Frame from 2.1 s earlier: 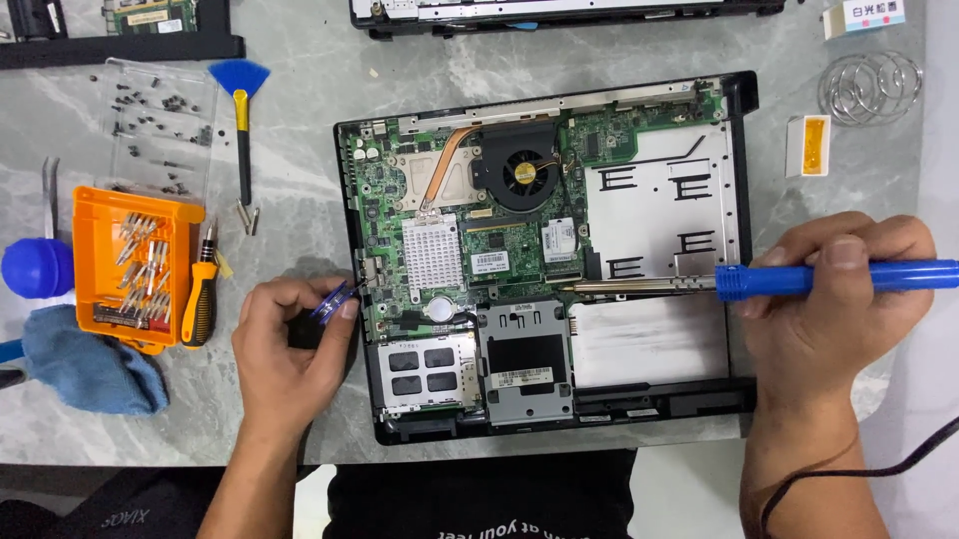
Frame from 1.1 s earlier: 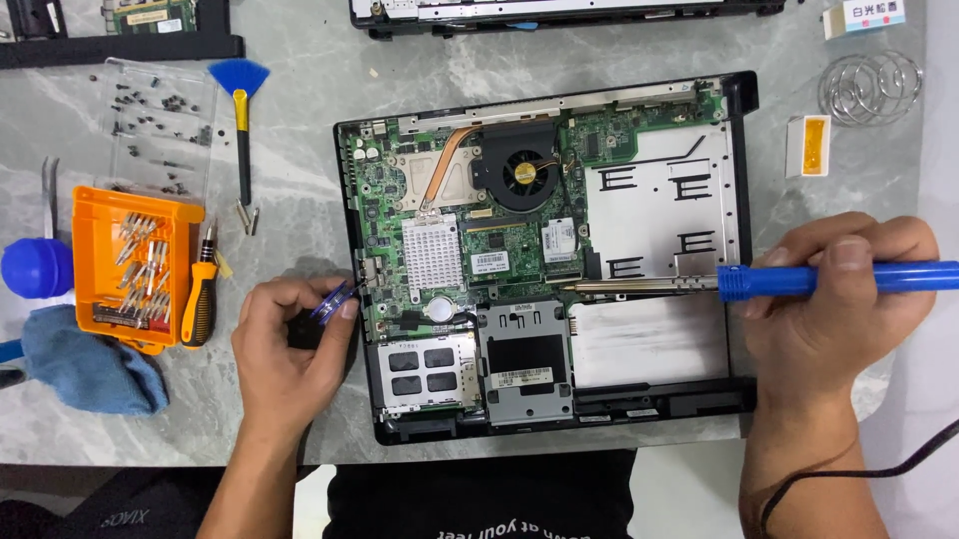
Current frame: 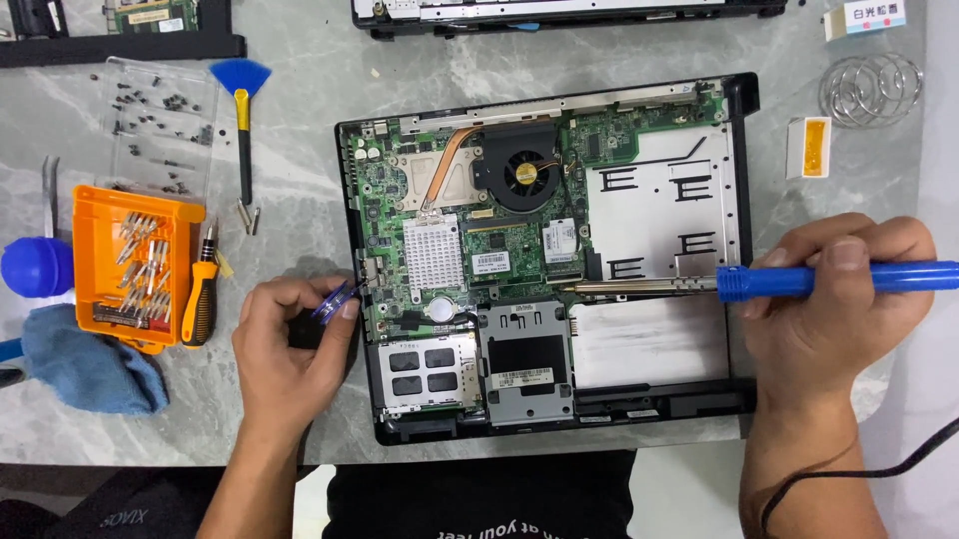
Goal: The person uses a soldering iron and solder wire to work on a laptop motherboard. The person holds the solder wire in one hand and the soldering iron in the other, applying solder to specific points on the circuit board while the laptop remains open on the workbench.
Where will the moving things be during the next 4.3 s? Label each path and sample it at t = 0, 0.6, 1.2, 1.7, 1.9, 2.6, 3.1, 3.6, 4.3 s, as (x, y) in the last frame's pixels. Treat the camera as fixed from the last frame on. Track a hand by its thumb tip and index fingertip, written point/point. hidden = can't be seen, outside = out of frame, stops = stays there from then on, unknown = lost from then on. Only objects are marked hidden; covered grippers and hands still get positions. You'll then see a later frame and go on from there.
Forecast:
blue-handled soldering iron: (758, 283) (760, 283) (760, 282) (757, 282) (758, 282) (758, 284) (758, 286) (763, 286) (811, 264)
small blue-purple solder wire spool: (334, 304) (334, 304) (334, 304) (334, 303) (334, 303) (333, 304) (333, 303) (333, 304) (336, 324)
left hand: (350, 304)/(318, 305) (350, 304)/(318, 306) (350, 304)/(318, 306) (350, 304)/(318, 306) (349, 305)/(318, 306) (349, 304)/(319, 304) (350, 304)/(319, 304) (349, 305)/(318, 305) (361, 326)/(349, 300)
right hand: (847, 235)/(843, 267) (856, 235)/(847, 266) (852, 235)/(848, 267) (846, 233)/(847, 266) (845, 234)/(844, 267) (845, 235)/(845, 268) (845, 239)/(840, 273) (858, 241)/(846, 274) (918, 231)/(887, 266)

